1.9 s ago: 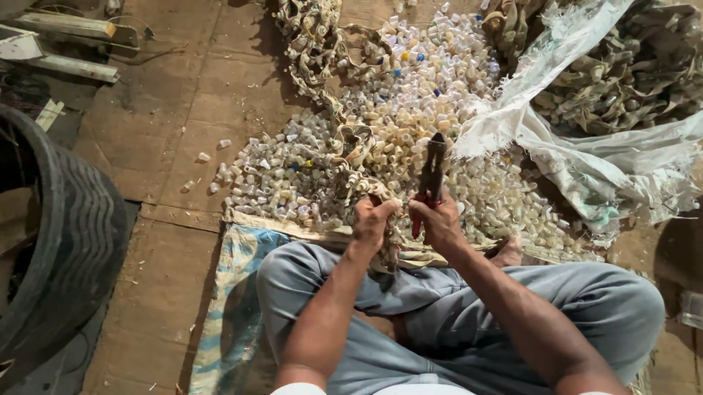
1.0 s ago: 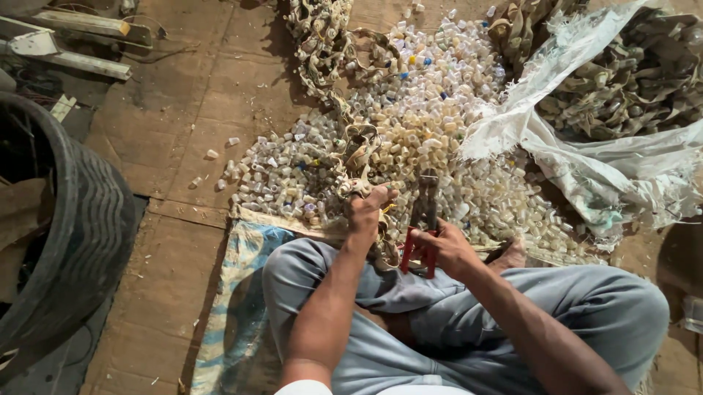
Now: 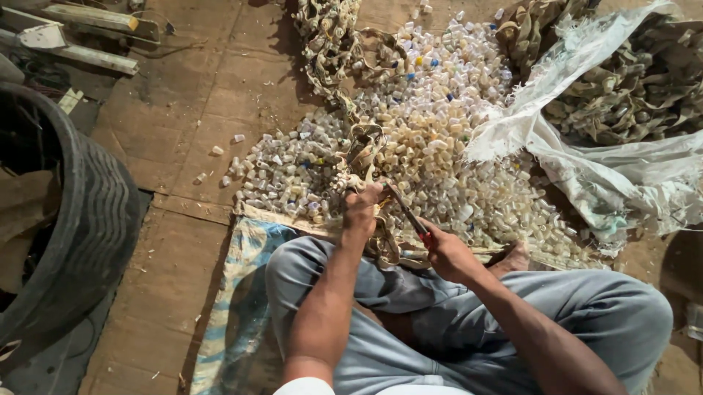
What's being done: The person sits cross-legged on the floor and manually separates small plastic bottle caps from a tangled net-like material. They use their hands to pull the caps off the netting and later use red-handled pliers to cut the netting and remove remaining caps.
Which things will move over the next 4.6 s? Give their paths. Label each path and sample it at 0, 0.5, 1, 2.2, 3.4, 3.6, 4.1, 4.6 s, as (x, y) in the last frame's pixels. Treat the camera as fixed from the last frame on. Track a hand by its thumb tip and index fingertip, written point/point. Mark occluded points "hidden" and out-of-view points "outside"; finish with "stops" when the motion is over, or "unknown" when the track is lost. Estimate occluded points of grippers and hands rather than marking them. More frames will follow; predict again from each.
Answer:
red-handled pliers: (412, 218) (411, 219) (426, 214) (439, 189) (429, 212) (420, 225) (415, 229) (414, 222)
left hand: (377, 188)/(381, 188) (378, 188)/(381, 194) (377, 190)/(379, 189) (413, 215)/(410, 212) (390, 190)/(391, 188) (385, 187)/(387, 187) (385, 193)/(389, 190) (383, 195)/(385, 195)
right hand: (433, 250)/(417, 221) (431, 248)/(413, 222) (422, 230)/(428, 243) (425, 210)/(432, 201) (427, 231)/(423, 223) (424, 246)/(417, 235) (423, 253)/(411, 227) (409, 245)/(424, 260)

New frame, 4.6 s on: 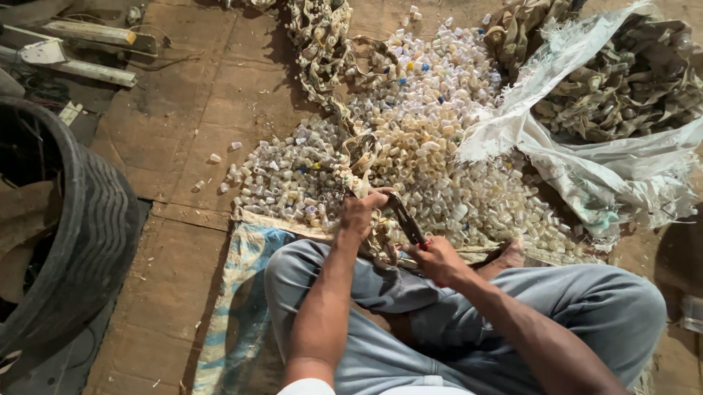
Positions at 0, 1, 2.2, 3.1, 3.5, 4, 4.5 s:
red-handled pliers: (410, 225) (436, 198) (447, 182) (425, 212) (482, 187) (425, 212) (411, 219)
left hand: (379, 199)/(381, 200) (389, 213)/(379, 209) (403, 211)/(409, 207) (380, 203)/(374, 199) (382, 203)/(379, 201) (372, 194)/(376, 197) (375, 189)/(369, 207)
right hand: (405, 247)/(420, 262) (423, 213)/(426, 204) (427, 202)/(433, 197) (430, 232)/(428, 200) (479, 219)/(461, 198) (427, 238)/(425, 235) (431, 248)/(420, 226)

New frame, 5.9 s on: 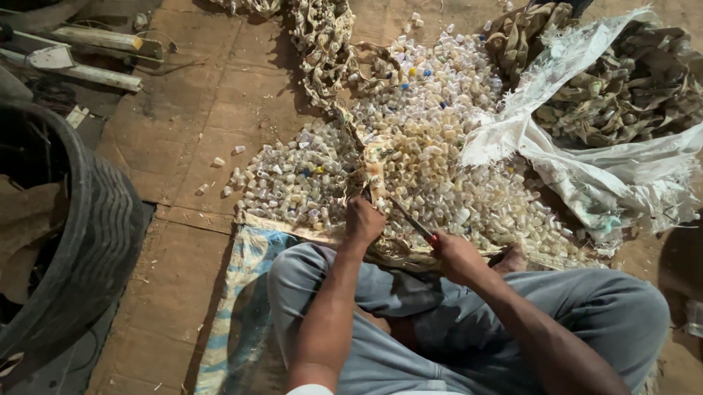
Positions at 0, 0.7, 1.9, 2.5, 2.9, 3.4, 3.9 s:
red-handled pliers: (417, 225) (412, 226) (416, 223) (424, 226) (422, 222) (414, 185) (424, 185)
tangled beige netting strip with caps: (371, 173) (368, 171) (373, 172) (359, 167) (367, 166) (381, 177) (378, 182)
left hand: (380, 205)/(375, 205) (379, 200)/(380, 195) (381, 203)/(370, 182) (378, 192)/(369, 198) (382, 198)/(375, 204) (396, 216)/(388, 210) (397, 211)/(387, 206)
right hand: (435, 245)/(434, 241) (421, 253)/(421, 253) (429, 249)/(420, 228) (420, 236)/(428, 250) (421, 238)/(412, 232) (399, 210)/(407, 202) (406, 213)/(415, 203)

